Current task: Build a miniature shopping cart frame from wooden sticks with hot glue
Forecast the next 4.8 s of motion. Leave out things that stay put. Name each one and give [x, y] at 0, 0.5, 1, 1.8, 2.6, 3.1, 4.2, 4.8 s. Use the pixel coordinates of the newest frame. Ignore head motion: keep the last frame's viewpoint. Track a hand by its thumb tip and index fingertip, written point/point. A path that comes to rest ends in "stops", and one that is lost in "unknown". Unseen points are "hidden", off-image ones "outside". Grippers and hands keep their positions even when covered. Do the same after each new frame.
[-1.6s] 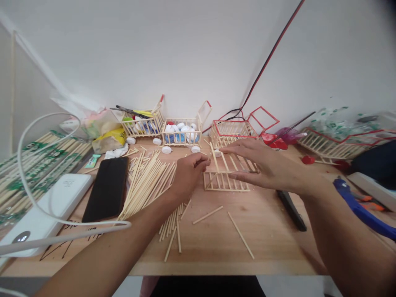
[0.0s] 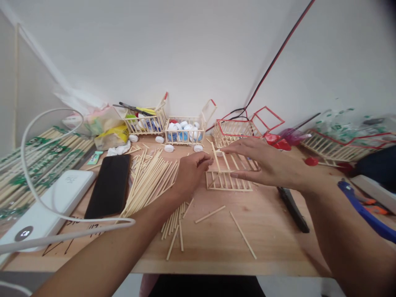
left hand: [209, 162]/[214, 166] [208, 161]/[213, 165] [211, 163]/[213, 161] [199, 160]/[204, 150] [193, 160]/[203, 156] [189, 160]/[200, 154] [192, 153]/[205, 145] [207, 159]/[211, 155]

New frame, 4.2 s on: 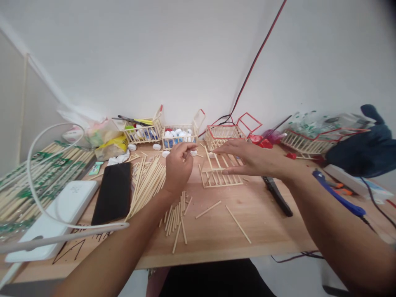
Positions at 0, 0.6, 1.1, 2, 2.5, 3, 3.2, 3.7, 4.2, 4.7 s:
left hand: [188, 156]/[198, 149] [202, 160]/[205, 157] [203, 163]/[207, 163] [202, 164]/[207, 165] [202, 164]/[207, 165] [203, 164]/[207, 164] [203, 164]/[207, 165] [203, 166]/[204, 160] [203, 165]/[206, 164] [203, 165]/[207, 165]

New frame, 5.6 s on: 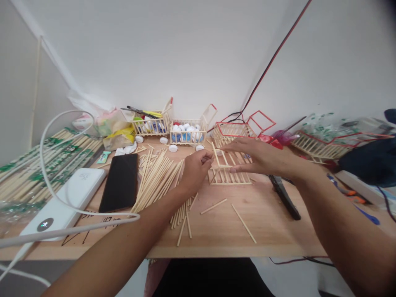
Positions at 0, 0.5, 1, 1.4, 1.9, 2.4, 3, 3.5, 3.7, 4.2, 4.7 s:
unpainted wooden stick cart frame: [229, 166] [230, 166] [232, 166] [233, 168] [235, 170] [231, 169] [235, 170] [236, 170] [235, 171] [236, 170] [238, 168]
left hand: [211, 161]/[214, 161] [213, 161]/[215, 162] [215, 163]/[217, 166] [219, 167]/[220, 169] [222, 168]/[223, 170] [221, 169]/[222, 171] [224, 171]/[224, 172] [215, 165]/[216, 153] [220, 155]/[217, 153] [226, 157]/[219, 159] [224, 157]/[218, 157]
right hand: [231, 171]/[218, 150] [232, 169]/[220, 148] [236, 170]/[223, 151] [241, 162]/[224, 154] [243, 159]/[228, 150] [242, 158]/[227, 150] [245, 159]/[231, 150] [245, 159]/[233, 150] [245, 159]/[233, 150] [246, 161]/[234, 149] [254, 167]/[248, 146]

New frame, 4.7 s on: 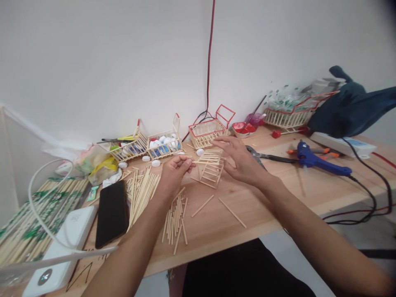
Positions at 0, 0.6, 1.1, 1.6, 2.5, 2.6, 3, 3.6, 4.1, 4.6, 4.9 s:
left hand: [194, 160]/[192, 161] [192, 161]/[191, 162] [199, 168]/[194, 163] [203, 171]/[203, 174] [207, 175]/[207, 180] stops
right hand: [225, 159]/[212, 144] [215, 157]/[217, 168] [213, 154]/[220, 162] [212, 153]/[224, 164] [213, 156]/[227, 161] stops

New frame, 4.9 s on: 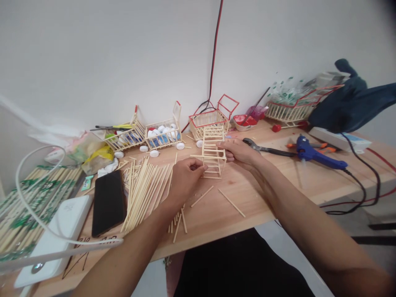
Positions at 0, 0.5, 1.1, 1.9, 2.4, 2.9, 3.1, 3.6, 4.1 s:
left hand: [206, 167]/[206, 170] [207, 164]/[206, 166] [206, 163]/[206, 167] [206, 164]/[206, 168] [192, 166]/[198, 159] [194, 151]/[194, 164] [197, 152]/[195, 166] [195, 155]/[195, 166] [195, 150]/[198, 157]

